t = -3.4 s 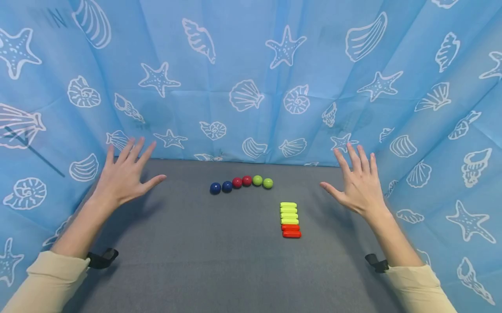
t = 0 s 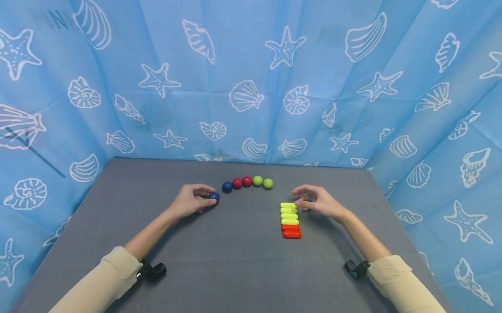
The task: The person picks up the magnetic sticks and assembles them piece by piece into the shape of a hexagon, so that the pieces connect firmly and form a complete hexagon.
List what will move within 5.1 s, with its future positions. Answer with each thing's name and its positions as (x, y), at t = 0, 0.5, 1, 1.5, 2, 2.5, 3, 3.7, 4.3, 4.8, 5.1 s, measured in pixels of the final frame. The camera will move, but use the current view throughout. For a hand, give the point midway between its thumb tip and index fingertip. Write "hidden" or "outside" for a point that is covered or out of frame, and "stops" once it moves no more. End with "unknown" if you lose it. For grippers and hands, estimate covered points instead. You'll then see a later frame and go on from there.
blue magnetic ball: (214, 197) (215, 221) (212, 237) (211, 239) (212, 241) (211, 240) (210, 240) (210, 239) (207, 234) stops
yellow magnetic stick: (288, 205) (288, 205) (288, 205) (288, 205) (289, 201) (268, 205) (238, 226) (225, 236) (221, 233) stops
left hand: (220, 197) (220, 221) (219, 236) (218, 239) (218, 240) (218, 240) (217, 239) (219, 237) (226, 232) stops
right hand: (300, 199) (300, 200) (299, 202) (298, 204) (299, 201) (279, 205) (249, 225) (236, 233) (232, 231) (232, 195) (230, 184)

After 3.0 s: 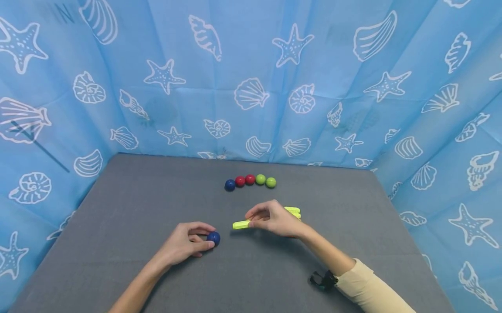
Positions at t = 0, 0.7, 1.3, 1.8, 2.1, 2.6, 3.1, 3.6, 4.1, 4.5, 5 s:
blue magnetic ball: (230, 185) (230, 185) (230, 185) (230, 185) (229, 184) (229, 185) (228, 187) (233, 182) (244, 202) (240, 226) (235, 229)
yellow magnetic stick: (242, 224) (228, 234) (224, 231) (225, 230) (225, 230) (226, 231) (225, 231) (225, 231) (225, 231) (224, 232) (220, 232)
left hand: (220, 237) (222, 235) (229, 231) (228, 230) (228, 230) (228, 231) (228, 231) (228, 231) (228, 231) (228, 231) (232, 231)
right hand: (253, 223) (239, 231) (235, 229) (235, 194) (234, 183) (233, 184) (231, 187) (236, 183) (247, 204) (243, 227) (240, 230)

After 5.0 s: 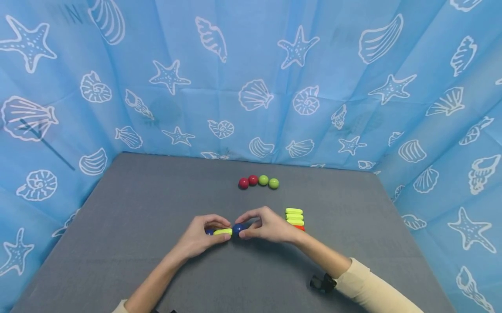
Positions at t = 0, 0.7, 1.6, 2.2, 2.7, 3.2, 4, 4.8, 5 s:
blue magnetic ball: (209, 232) hidden hidden hidden hidden hidden hidden (185, 234) (186, 234)
blue magnetic ball: (238, 230) (234, 230) (233, 231) (233, 231) (233, 231) (233, 230) (229, 231) (220, 231) (219, 232)
yellow magnetic stick: (223, 231) (219, 232) (218, 232) (218, 232) (218, 231) (218, 231) (217, 232) (212, 232) (212, 232)
yellow magnetic stick: (294, 211) (294, 211) (294, 211) (295, 210) (287, 206) (262, 220) (244, 230) (236, 231) (236, 231)
right hand: (243, 230) (245, 230) (299, 205) (305, 210) (298, 208) (274, 220) (256, 230) (249, 207) (250, 191)

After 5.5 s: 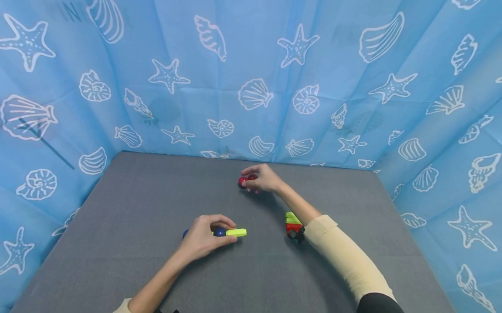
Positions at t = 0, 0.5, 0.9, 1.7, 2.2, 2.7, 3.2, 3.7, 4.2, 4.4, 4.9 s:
red magnetic ball: (242, 182) (243, 181) (244, 180) (251, 211) (251, 229) (243, 230) (238, 231) stops
yellow magnetic stick: (236, 232) (236, 233) (236, 233) (236, 232) (235, 231) (227, 231) stops
right hand: (248, 180) (247, 181) (247, 181) (257, 212) (256, 229) (249, 230) (246, 231) (274, 215) (301, 214) (303, 216) (298, 213)

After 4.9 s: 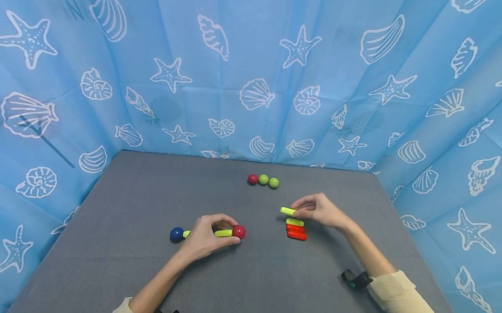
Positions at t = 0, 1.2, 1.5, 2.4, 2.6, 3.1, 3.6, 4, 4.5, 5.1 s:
blue magnetic ball: (177, 235) (172, 234) (163, 234) (163, 234) (163, 234) (163, 234) (163, 233) (163, 234) (162, 234) (150, 239)
red magnetic ball: (238, 231) (235, 232) (225, 233) (225, 233) (225, 233) (225, 234) (225, 233) (225, 233) stops
red magnetic ball: (252, 179) (252, 179) (252, 179) (252, 179) (253, 179) (253, 177) (256, 190) (260, 220) (258, 234) (248, 237)
yellow magnetic stick: (187, 234) (186, 234) (180, 234) (180, 234) (180, 234) (180, 234) (180, 233) (180, 233) (179, 234) (168, 235)
yellow magnetic stick: (224, 233) (222, 233) hidden hidden hidden hidden hidden hidden hidden (195, 233)
yellow magnetic stick: (289, 211) (251, 232) (241, 233) (242, 234) (243, 234) (243, 235) (243, 234) (242, 234) (242, 234) (231, 237)
right hand: (298, 214) (260, 234) (252, 234) (257, 176) (257, 176) (256, 177) (260, 192) (265, 222) (263, 236) (255, 237)

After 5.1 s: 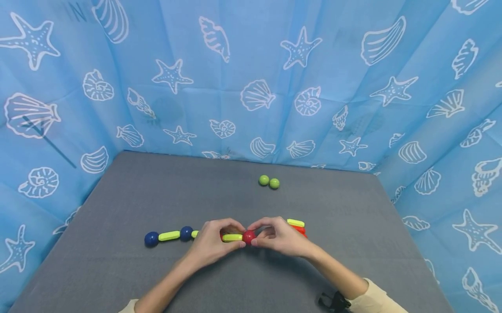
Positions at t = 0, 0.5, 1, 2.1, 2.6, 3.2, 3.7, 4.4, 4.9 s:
blue magnetic ball: (151, 239) (150, 242) (149, 241) (149, 243) (149, 243) (148, 243) (137, 237) stops
blue magnetic ball: (187, 233) (185, 235) (184, 236) (185, 236) (185, 236) (184, 236) (172, 231) stops
red magnetic ball: (249, 237) (247, 240) (247, 241) (248, 241) (247, 240) (246, 239) (233, 236) stops
yellow magnetic stick: (169, 236) (168, 238) (167, 239) (168, 239) (168, 239) (166, 239) (155, 234) stops
yellow magnetic stick: (232, 237) (231, 240) (232, 242) (232, 241) (231, 240) (230, 240) (224, 238) stops
yellow magnetic stick: (296, 223) (296, 223) hidden (294, 216) (273, 228) (261, 239) (248, 238) stops
right hand: (255, 238) (256, 240) (279, 222) (302, 219) (283, 230) (270, 240) (258, 238) (267, 182) (268, 178)

